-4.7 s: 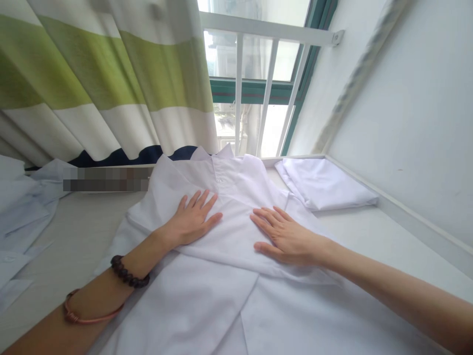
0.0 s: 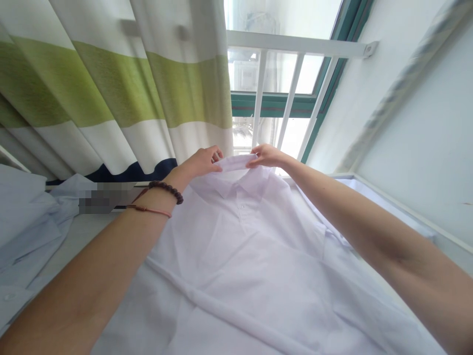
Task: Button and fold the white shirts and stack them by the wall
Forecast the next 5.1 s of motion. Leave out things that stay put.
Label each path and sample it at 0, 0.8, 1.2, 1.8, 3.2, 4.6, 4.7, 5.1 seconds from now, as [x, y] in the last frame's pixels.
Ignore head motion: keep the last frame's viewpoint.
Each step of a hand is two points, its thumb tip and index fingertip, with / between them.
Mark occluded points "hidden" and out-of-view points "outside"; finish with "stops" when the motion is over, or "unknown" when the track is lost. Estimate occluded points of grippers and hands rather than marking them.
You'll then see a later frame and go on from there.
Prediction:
white button-up shirt: [248, 276] [242, 271] [243, 269] [243, 271] [244, 258] [239, 248] stops
left hand: [223, 172]/[222, 160] [235, 188]/[231, 187] [236, 193]/[232, 188] [235, 194]/[235, 187] [217, 169]/[216, 168] [216, 165]/[216, 164] [219, 168]/[217, 161] [215, 170]/[213, 169]
right hand: [248, 167]/[251, 162] [251, 185]/[246, 179] [248, 187]/[253, 185] [250, 174]/[252, 179] [261, 164]/[260, 163] [256, 161]/[256, 165] [256, 161]/[256, 165] [250, 154]/[252, 164]

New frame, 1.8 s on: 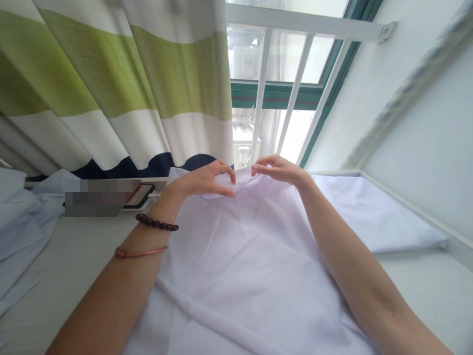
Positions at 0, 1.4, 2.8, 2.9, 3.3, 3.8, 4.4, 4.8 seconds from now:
white button-up shirt: [242, 281] [243, 265] [239, 255] [238, 254] [240, 256] [242, 256] [241, 243] [243, 247]
left hand: [235, 194]/[234, 185] [214, 166]/[214, 164] [214, 161]/[213, 160] [216, 164]/[215, 157] [213, 166]/[211, 165] [213, 155]/[210, 153] [209, 144]/[204, 140] [213, 153]/[205, 147]
right hand: [251, 172]/[253, 177] [263, 161]/[262, 159] [257, 157]/[258, 161] [257, 157]/[258, 161] [251, 149]/[253, 160] [255, 166]/[252, 164] [247, 150]/[249, 150] [261, 150]/[264, 152]

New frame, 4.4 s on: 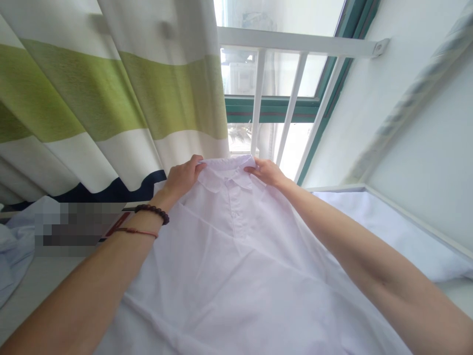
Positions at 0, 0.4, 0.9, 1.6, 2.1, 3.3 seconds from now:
white button-up shirt: [242, 276] [244, 291] outside outside stops
left hand: [205, 165]/[200, 160] [208, 181]/[200, 172] unknown
right hand: [246, 168]/[248, 168] [261, 172]/[264, 173] [321, 293]/[319, 287] [317, 265]/[295, 254] [280, 253]/[272, 230] unknown

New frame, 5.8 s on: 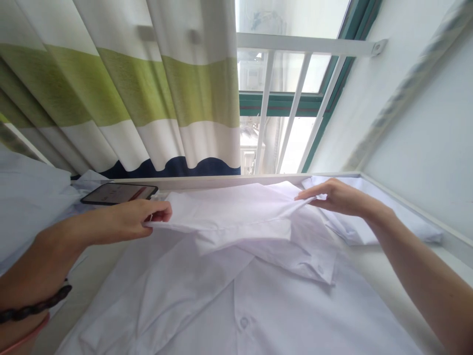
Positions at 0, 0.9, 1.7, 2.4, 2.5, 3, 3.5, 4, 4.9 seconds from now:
white button-up shirt: [240, 271] [236, 279] [249, 275] [249, 271] [249, 271] [245, 274] [249, 287] [245, 289] [249, 275]
right hand: [304, 204]/[294, 201] [319, 237]/[305, 237] [276, 213]/[277, 200] [243, 220]/[248, 213] [220, 236]/[227, 225] [202, 235]/[204, 239] [194, 257]/[190, 258] [204, 253]/[204, 257] [277, 205]/[276, 193]

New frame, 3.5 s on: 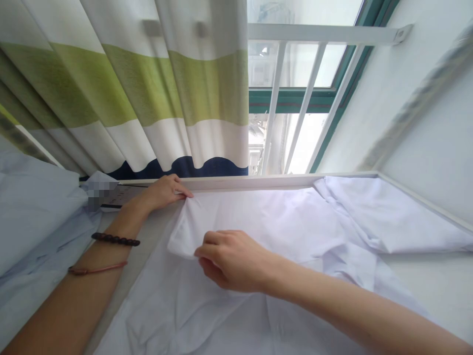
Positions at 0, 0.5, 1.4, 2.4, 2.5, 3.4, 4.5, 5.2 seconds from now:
white button-up shirt: [262, 294] [259, 297] [262, 281] [262, 290] [263, 292] [266, 297] [270, 312] [262, 296]
left hand: [186, 194]/[193, 197] [186, 192]/[188, 194] [224, 209]/[223, 196] [249, 283]/[267, 267] [253, 290]/[271, 270] [269, 263]/[281, 259] [255, 313]/[273, 314] [235, 213]/[230, 197]
right hand: [206, 264]/[202, 264] [217, 260]/[217, 264] [291, 207]/[288, 194] [340, 244]/[317, 230] [341, 243]/[320, 230] [360, 234]/[351, 236] [392, 281]/[379, 284] [314, 190]/[319, 194]

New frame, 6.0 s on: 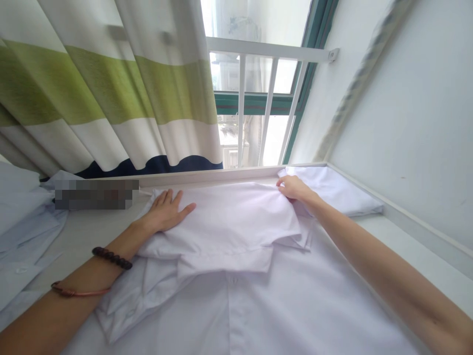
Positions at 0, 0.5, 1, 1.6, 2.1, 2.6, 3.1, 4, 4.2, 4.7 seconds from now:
left hand: [193, 205]/[179, 192] [199, 206]/[201, 196] [197, 205]/[196, 193] [164, 259]/[189, 247] [182, 250]/[180, 246] [203, 203]/[203, 192] [197, 200]/[194, 191] [207, 197]/[205, 188] [196, 198]/[192, 188] [216, 191]/[215, 183]
right hand: [280, 190]/[276, 188] [255, 185]/[256, 179] [252, 194]/[255, 186] [274, 192]/[278, 188] [275, 185]/[277, 183] [275, 184]/[274, 182] [249, 191]/[252, 185] [252, 188]/[256, 182] [261, 187]/[271, 181] [235, 188]/[236, 181]

